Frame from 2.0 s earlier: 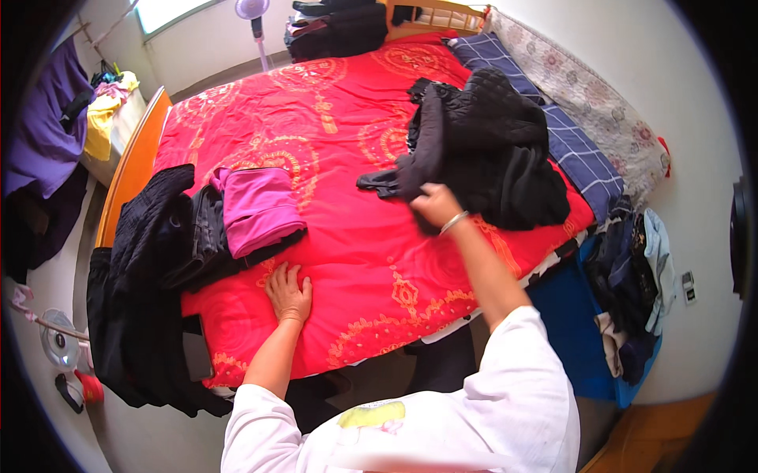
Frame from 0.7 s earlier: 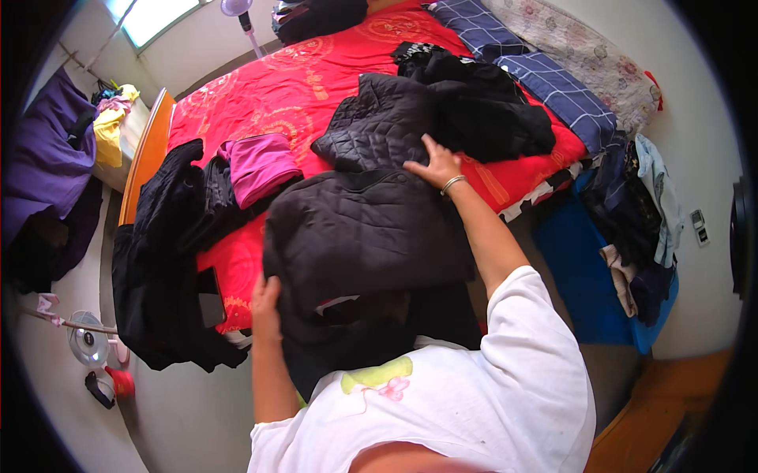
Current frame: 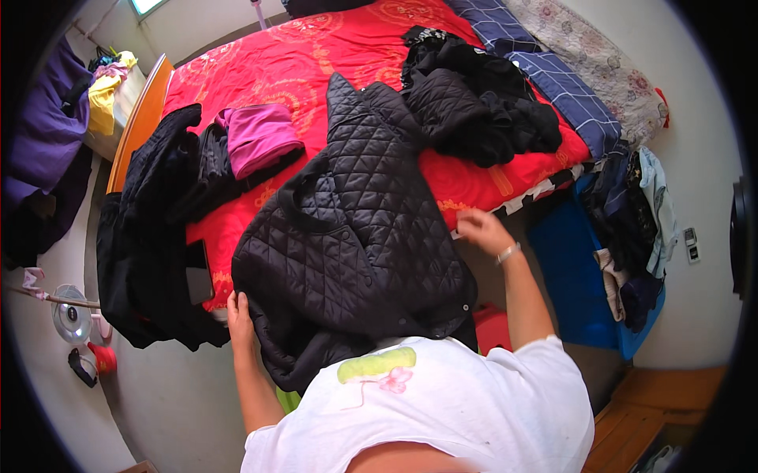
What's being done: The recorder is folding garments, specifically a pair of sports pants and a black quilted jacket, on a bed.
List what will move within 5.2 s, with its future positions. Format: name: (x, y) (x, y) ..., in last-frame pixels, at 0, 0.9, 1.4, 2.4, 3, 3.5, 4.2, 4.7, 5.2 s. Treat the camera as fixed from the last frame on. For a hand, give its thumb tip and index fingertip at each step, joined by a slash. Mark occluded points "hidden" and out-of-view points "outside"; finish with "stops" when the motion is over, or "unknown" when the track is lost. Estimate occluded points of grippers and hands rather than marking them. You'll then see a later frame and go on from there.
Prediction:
black quilted jacket: (355, 236) (381, 230) (373, 239) (369, 221) (373, 220) (379, 214) (376, 229) (372, 238) (364, 239)
crumpled black garment: (503, 132) (503, 132) (503, 132) (503, 132) (503, 132) (503, 132) (503, 132) (455, 153) (528, 139)
left hand: (243, 294)/(239, 288) (229, 261)/(221, 255) (255, 229)/(237, 214) (340, 192)/(328, 173) (339, 209)/(327, 190) (342, 210)/(332, 191) (337, 215)/(328, 193) stops
right hand: (460, 225)/(457, 218) (506, 301)/(507, 291) (494, 191)/(501, 159) (374, 260)/(369, 246) (473, 139)/(484, 116) (493, 125)/(483, 140) (384, 246)/(375, 230) (471, 181)/(478, 143) (428, 128)/(427, 107)

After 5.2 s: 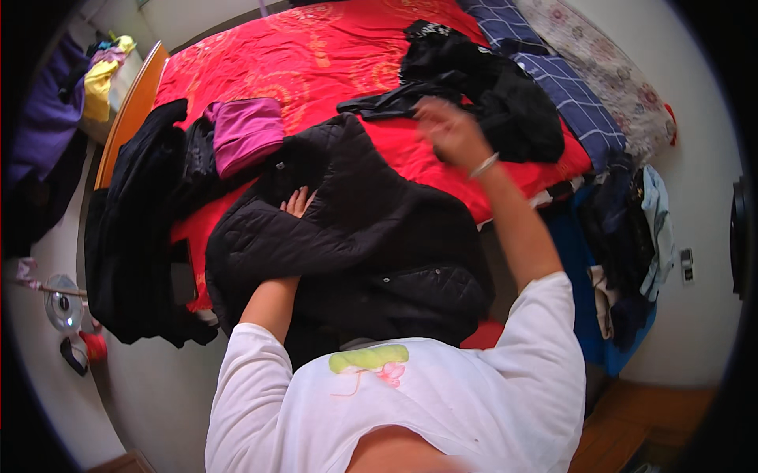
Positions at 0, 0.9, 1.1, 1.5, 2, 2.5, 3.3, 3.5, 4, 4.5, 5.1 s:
black quilted jacket: (349, 242) (350, 240) (360, 222) (353, 233) (342, 239) (342, 234) (333, 204) (343, 210) (356, 230) (359, 234) (362, 253)
left hand: (321, 216)/(313, 190) (244, 210)/(235, 206) (235, 170)/(234, 172) (291, 192)/(285, 181) (217, 249)/(221, 244) (254, 209)/(237, 186) (236, 117)/(217, 105) (269, 208)/(272, 209) (324, 295)/(334, 283) (328, 309)/(346, 296) (306, 320)/(340, 308)
right hand: (420, 134)/(420, 111) (444, 185)/(450, 173) (486, 154)/(495, 147) (377, 257)/(384, 249) (360, 280)/(360, 271) (374, 245)/(382, 232) (423, 205)/(427, 201) (413, 222)/(420, 214) (437, 289)/(435, 278) (425, 272)/(417, 270) (425, 311)/(418, 304)

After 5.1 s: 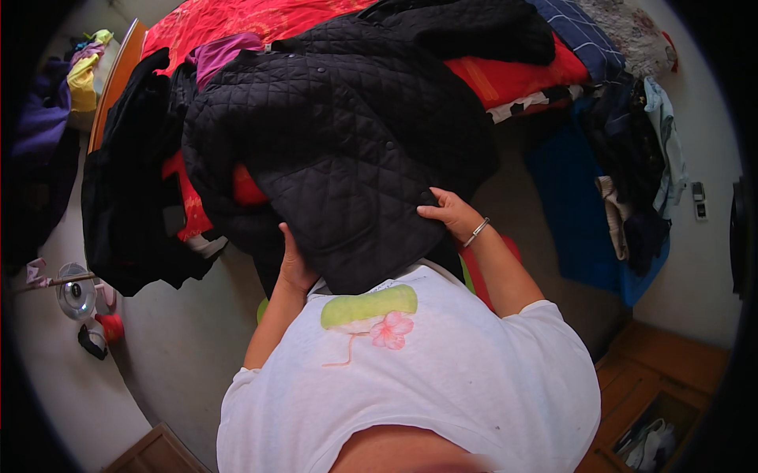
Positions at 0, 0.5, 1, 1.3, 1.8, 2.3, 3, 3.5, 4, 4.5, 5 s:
black quilted jacket: (343, 148) (339, 144) (332, 155) (332, 149) (323, 153) (307, 145) (310, 146) (309, 143) (330, 141) (316, 146) (326, 139)
left hand: (290, 223)/(327, 210) (327, 245)/(323, 241) (250, 240)/(242, 217) (293, 260)/(275, 235) (245, 234)/(232, 234) (148, 250)/(157, 231) (196, 153)/(194, 134) (181, 123)/(185, 114) (202, 122)/(205, 141) (192, 128)/(195, 142) (212, 151)/(191, 153)
right hand: (417, 207)/(411, 202) (429, 199)/(431, 182) (376, 219)/(378, 197) (449, 116)/(468, 101) (394, 134)/(394, 104) (302, 218)/(288, 192) (358, 151)/(352, 138) (389, 129)/(369, 102) (375, 49)/(384, 43) (354, 28)/(357, 19) (351, 46)/(355, 33)

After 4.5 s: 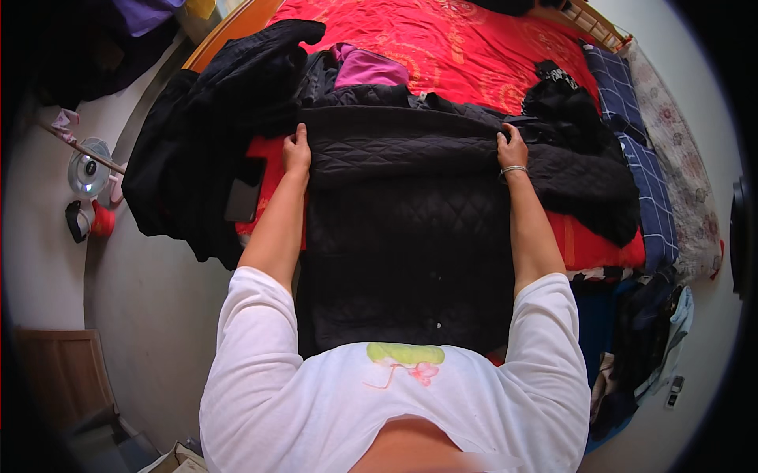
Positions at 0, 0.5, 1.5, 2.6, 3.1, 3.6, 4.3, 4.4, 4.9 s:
black quilted jacket: (409, 219) (425, 223) (448, 223) (417, 213) (445, 207) (433, 221) (436, 248) (435, 248) (444, 250)
left hand: (304, 122)/(296, 134) (312, 160)/(290, 146) (425, 191)/(415, 157) (307, 143)/(296, 147) (364, 117)/(355, 107) (383, 145)/(376, 116) (306, 291)/(305, 281) (311, 301)/(311, 289) (331, 313)/(328, 298)
right hand: (498, 131)/(504, 123) (492, 152)/(501, 141) (522, 130)/(520, 110) (505, 155)/(501, 159) (550, 172)/(562, 159) (482, 176)/(496, 155) (514, 316)/(521, 315) (514, 323)/(511, 323) (524, 321)/(511, 314)

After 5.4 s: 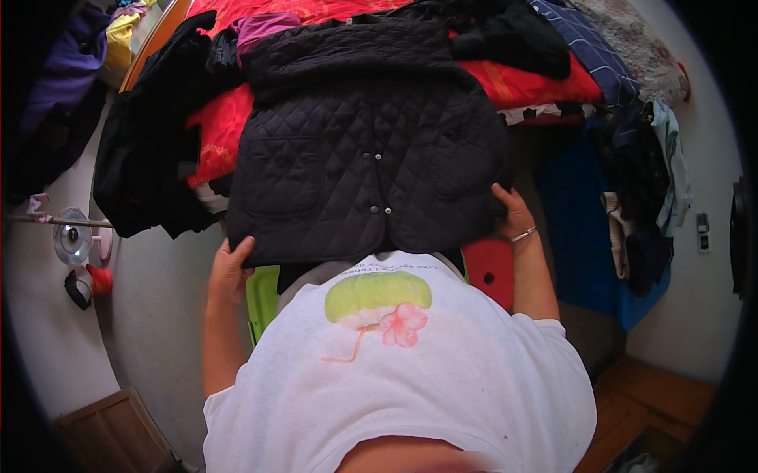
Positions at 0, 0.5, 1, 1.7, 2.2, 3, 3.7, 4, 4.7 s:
black quilted jacket: (365, 142) (368, 139) (368, 139) (370, 145) (365, 125) (358, 116) (353, 111) (360, 115) (358, 125)
left hand: (251, 235)/(249, 226) (304, 270)/(314, 241) (309, 258)/(319, 240) (303, 262)/(305, 252) (296, 151)/(302, 138) (318, 172)/(317, 144) (277, 217)/(279, 168) (269, 228)/(272, 177) (352, 189)/(349, 176)
right hand: (495, 185)/(485, 174) (429, 255)/(423, 225) (414, 249)/(402, 232) (441, 245)/(420, 237) (438, 157)/(420, 140) (420, 135)/(419, 132) (471, 157)/(472, 145) (487, 170)/(495, 127) (410, 158)/(412, 140)

